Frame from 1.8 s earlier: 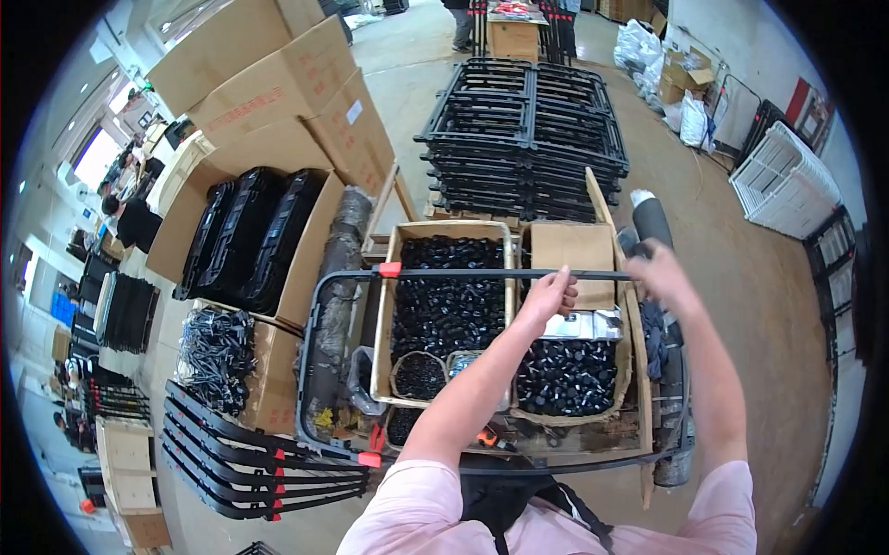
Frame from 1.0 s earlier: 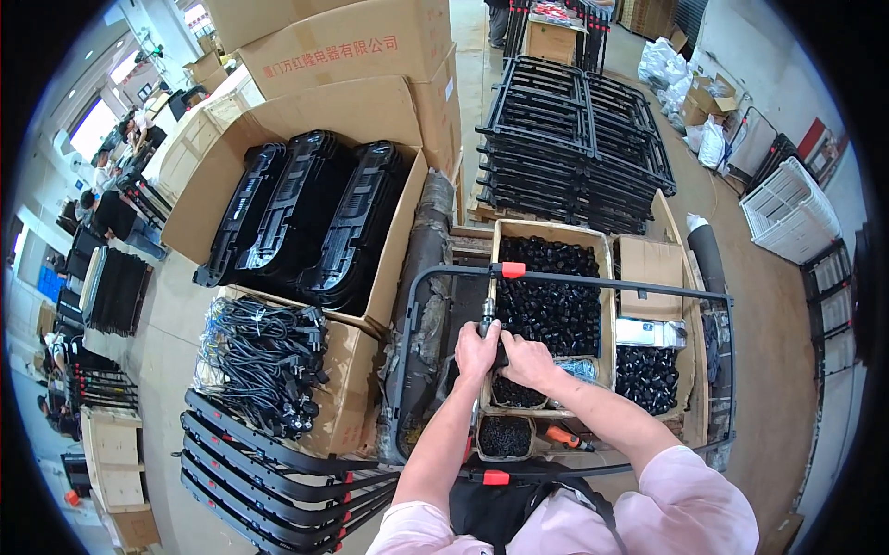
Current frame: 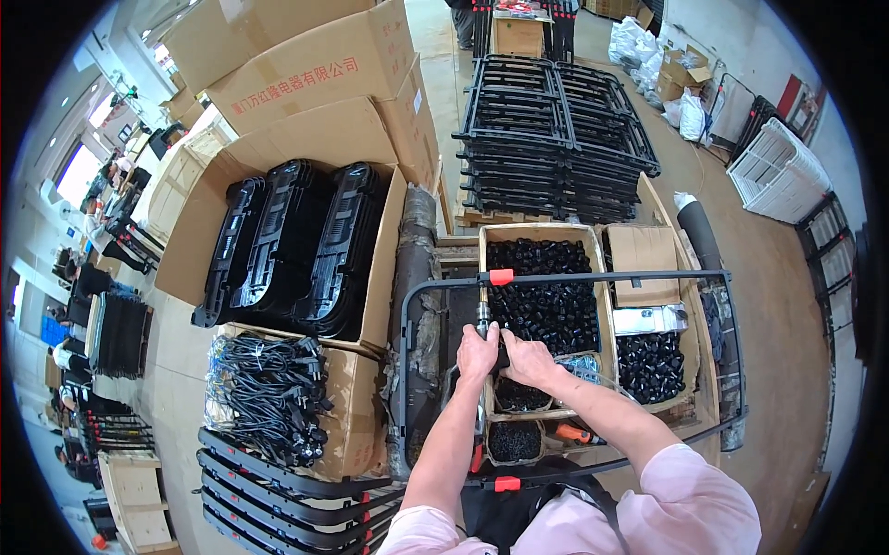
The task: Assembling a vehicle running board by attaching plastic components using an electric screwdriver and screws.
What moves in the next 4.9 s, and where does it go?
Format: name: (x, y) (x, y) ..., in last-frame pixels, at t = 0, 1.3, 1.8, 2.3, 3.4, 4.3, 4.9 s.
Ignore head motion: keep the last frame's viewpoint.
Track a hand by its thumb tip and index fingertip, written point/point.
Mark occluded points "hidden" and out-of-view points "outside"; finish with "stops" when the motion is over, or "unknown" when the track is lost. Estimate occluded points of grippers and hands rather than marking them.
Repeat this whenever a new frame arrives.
power screwdriver with metal chuck: (486, 330) (483, 332) (499, 334) (501, 330) (500, 318) (501, 325) (524, 396)
left hand: (495, 325)/(474, 335) (495, 327)/(469, 333) (510, 332)/(486, 340) (511, 330)/(488, 339) (512, 319)/(487, 325) (514, 326)/(488, 332) (535, 397)/(519, 401)
right hand: (504, 370)/(508, 335) (500, 372)/(500, 346) (514, 379)/(521, 350) (516, 374)/(522, 345) (518, 363)/(523, 331) (518, 370)/(518, 345) (540, 445)/(545, 415)

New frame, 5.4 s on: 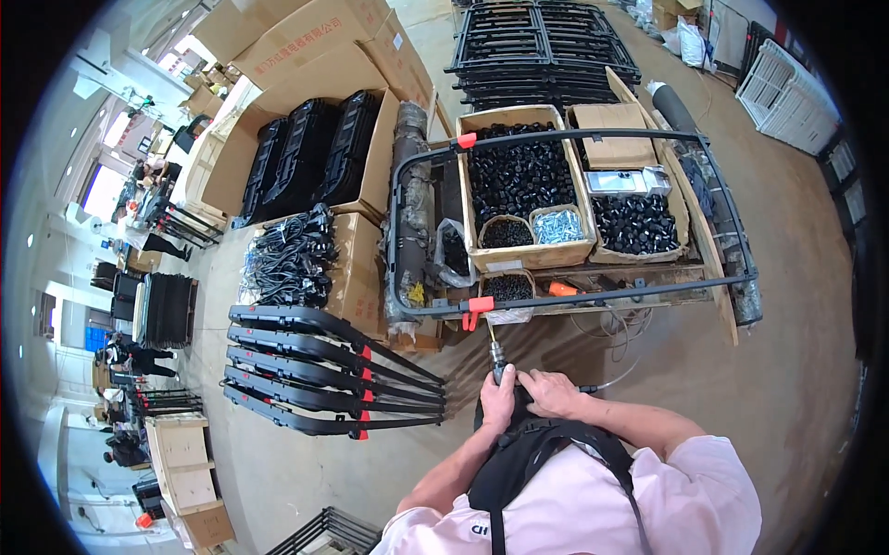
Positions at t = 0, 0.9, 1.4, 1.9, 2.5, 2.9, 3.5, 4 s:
power screwdriver with metal chuck: (500, 369) (460, 363) (459, 358) (461, 362) (476, 366) (486, 363) (482, 360) (482, 354)
left hand: (510, 367)/(510, 377) (486, 353)/(482, 362) (485, 346)/(481, 356) (485, 352)/(480, 361) (493, 360)/(489, 368) (504, 355)/(499, 365) (510, 343)/(502, 352) (514, 336)/(506, 344)
right hand: (531, 406)/(522, 375) (493, 397)/(498, 365) (494, 393)/(496, 364) (492, 398)/(493, 375) (503, 403)/(506, 377) (511, 401)/(516, 371) (518, 390)/(518, 351) (521, 382)/(516, 352)

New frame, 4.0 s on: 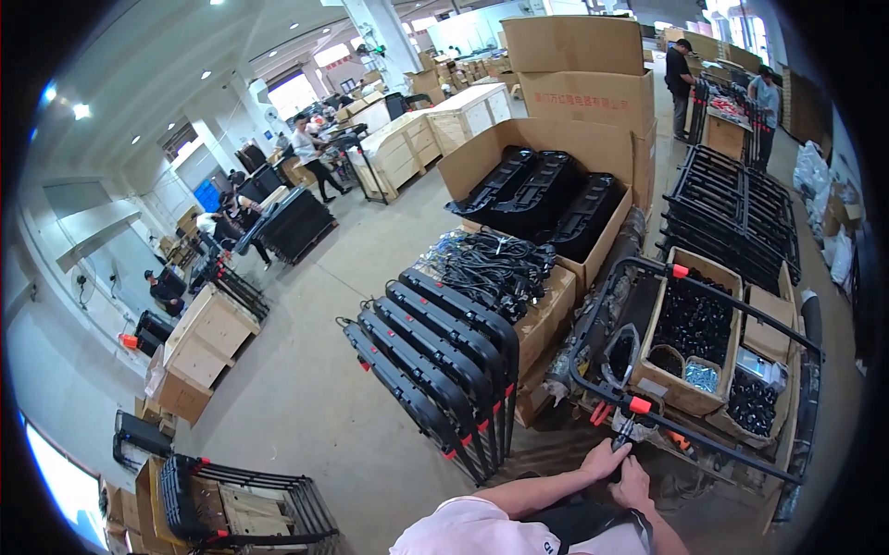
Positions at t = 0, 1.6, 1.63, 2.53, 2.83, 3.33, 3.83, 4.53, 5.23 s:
power screwdriver with metal chuck: (621, 443) (718, 491) (721, 488) hidden hidden (756, 468) stops
black round screw-in foot: hidden hidden hidden (783, 362) (805, 341) (811, 348) stops
black round screw-in foot: hidden hidden hidden hidden hidden (775, 451) (794, 491) (787, 496) (783, 502)
left hand: (629, 446)/(613, 450) (737, 421)/(736, 419) (740, 418)/(740, 416) (788, 358)/(784, 362) (808, 342)/(807, 337) (810, 347)/(814, 344) (809, 345)/(812, 339) (811, 348)/(814, 346) (813, 348)/(814, 347)
right hand: (610, 486)/(623, 459) (717, 498)/(730, 491) (718, 496)/(731, 490) (751, 421)/(750, 419) (746, 419)/(747, 417) (782, 454)/(784, 445) (797, 488)/(804, 480) (790, 490)/(795, 489) (787, 493)/(789, 501)

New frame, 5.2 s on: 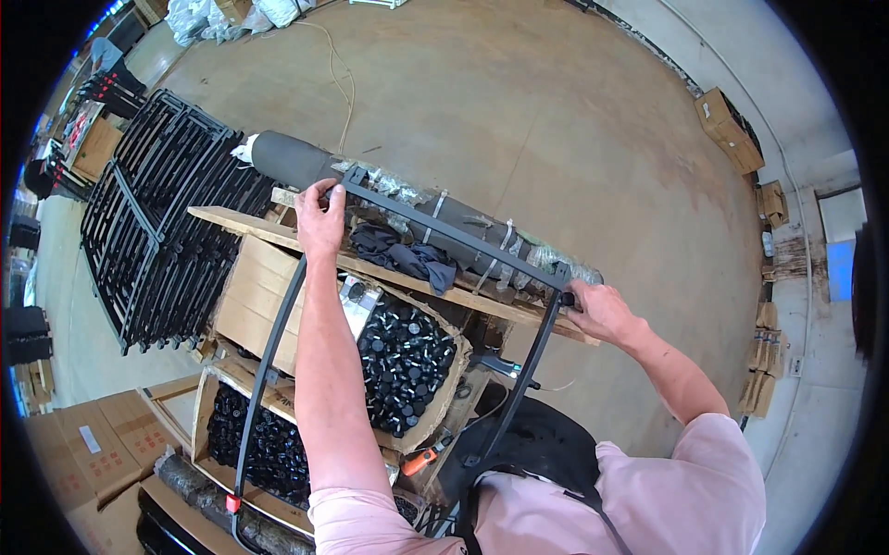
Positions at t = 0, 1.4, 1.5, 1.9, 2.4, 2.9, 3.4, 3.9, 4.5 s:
black metal tube frame with red clips: (276, 330) (276, 330) (276, 330) (276, 330) (276, 330) (272, 362) (268, 367) (267, 378) (263, 342)
left hand: (332, 191)/(329, 182) (339, 195)/(331, 183) (342, 195)/(334, 182) (335, 197)/(333, 181) (343, 200)/(328, 170) (279, 208)/(246, 208) (323, 184)/(296, 200) (343, 195)/(339, 196) outside
right hand: (565, 312)/(576, 297) (561, 308)/(578, 296) (563, 304)/(582, 295) (586, 304)/(589, 301) (580, 307)/(583, 301) (556, 304)/(579, 303) (557, 301)/(579, 299) (562, 297)/(570, 282) (555, 266)/(566, 257)

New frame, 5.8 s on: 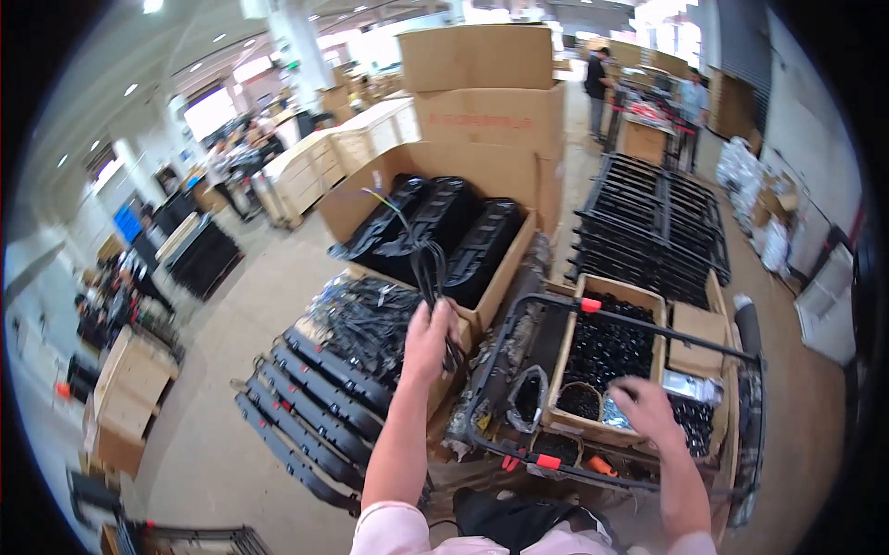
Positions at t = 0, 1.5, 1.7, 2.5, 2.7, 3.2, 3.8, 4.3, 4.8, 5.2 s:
black power cord with colored wire ends: (432, 284) (702, 469) (674, 499) (585, 507) (544, 500) (491, 489) (493, 488) (491, 483) (485, 480) (485, 475)
left hand: (440, 304)/(449, 310) (626, 461)/(631, 439) (643, 474)/(649, 457) (565, 489)/(574, 468) (533, 471)/(537, 458) (485, 462)/(493, 465) (492, 460)/(499, 464) (491, 455)/(495, 463) (483, 454)/(489, 460) (469, 499)/(474, 490)
right hand: (615, 393)/(615, 388) (709, 468)/(694, 490) (679, 505)/(663, 525) (588, 511)/(579, 529) (548, 505)/(545, 522) (494, 493)/(492, 505) (497, 491)/(494, 503) (495, 487)/(490, 500) (488, 483)/(483, 494) (492, 464)/(482, 469)

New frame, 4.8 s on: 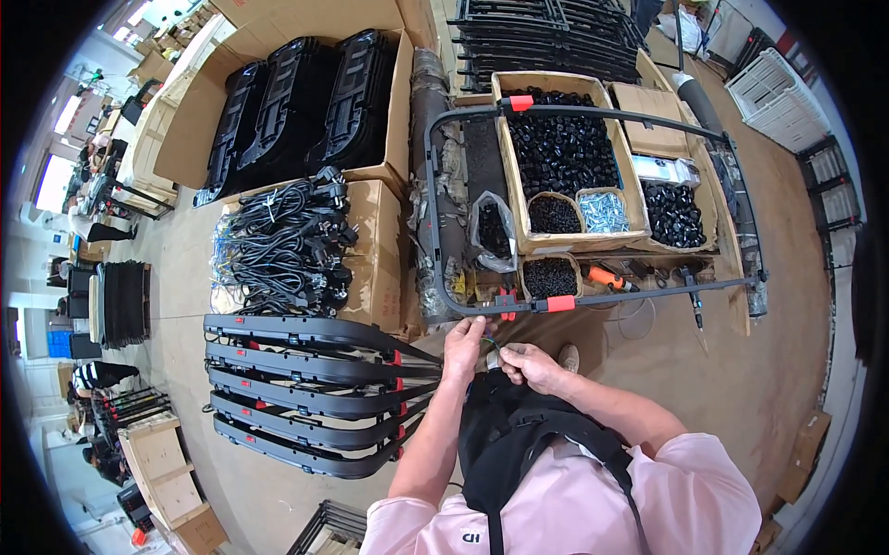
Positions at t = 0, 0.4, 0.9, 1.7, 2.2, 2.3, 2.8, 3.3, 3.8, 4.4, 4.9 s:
black power cord with colored wire ends: (496, 347) (492, 340) (489, 342) (479, 300) (473, 292) (473, 292) (480, 291) (486, 286) stops
small black plastic cord clip: hidden hidden hidden hidden hidden hidden hidden hidden hidden (495, 251) (527, 314)
left hand: (478, 319)/(488, 321) (488, 372)/(487, 358) (489, 372)/(498, 374) (489, 337)/(497, 335) (486, 323)/(493, 325) (487, 324)/(495, 326) (492, 322)/(501, 323) (495, 321)/(505, 324) (495, 318)/(505, 320) (493, 313)/(502, 316) (487, 312)/(494, 314)
right hand: (501, 350)/(502, 364) (494, 327)/(487, 337) (500, 292)/(510, 283) (471, 254)/(475, 264) (462, 261)/(464, 267) (462, 263)/(466, 268) (497, 237)/(498, 237) (499, 243)/(501, 245) (485, 231)/(491, 233) (498, 249)/(493, 245) (530, 319)/(522, 318)

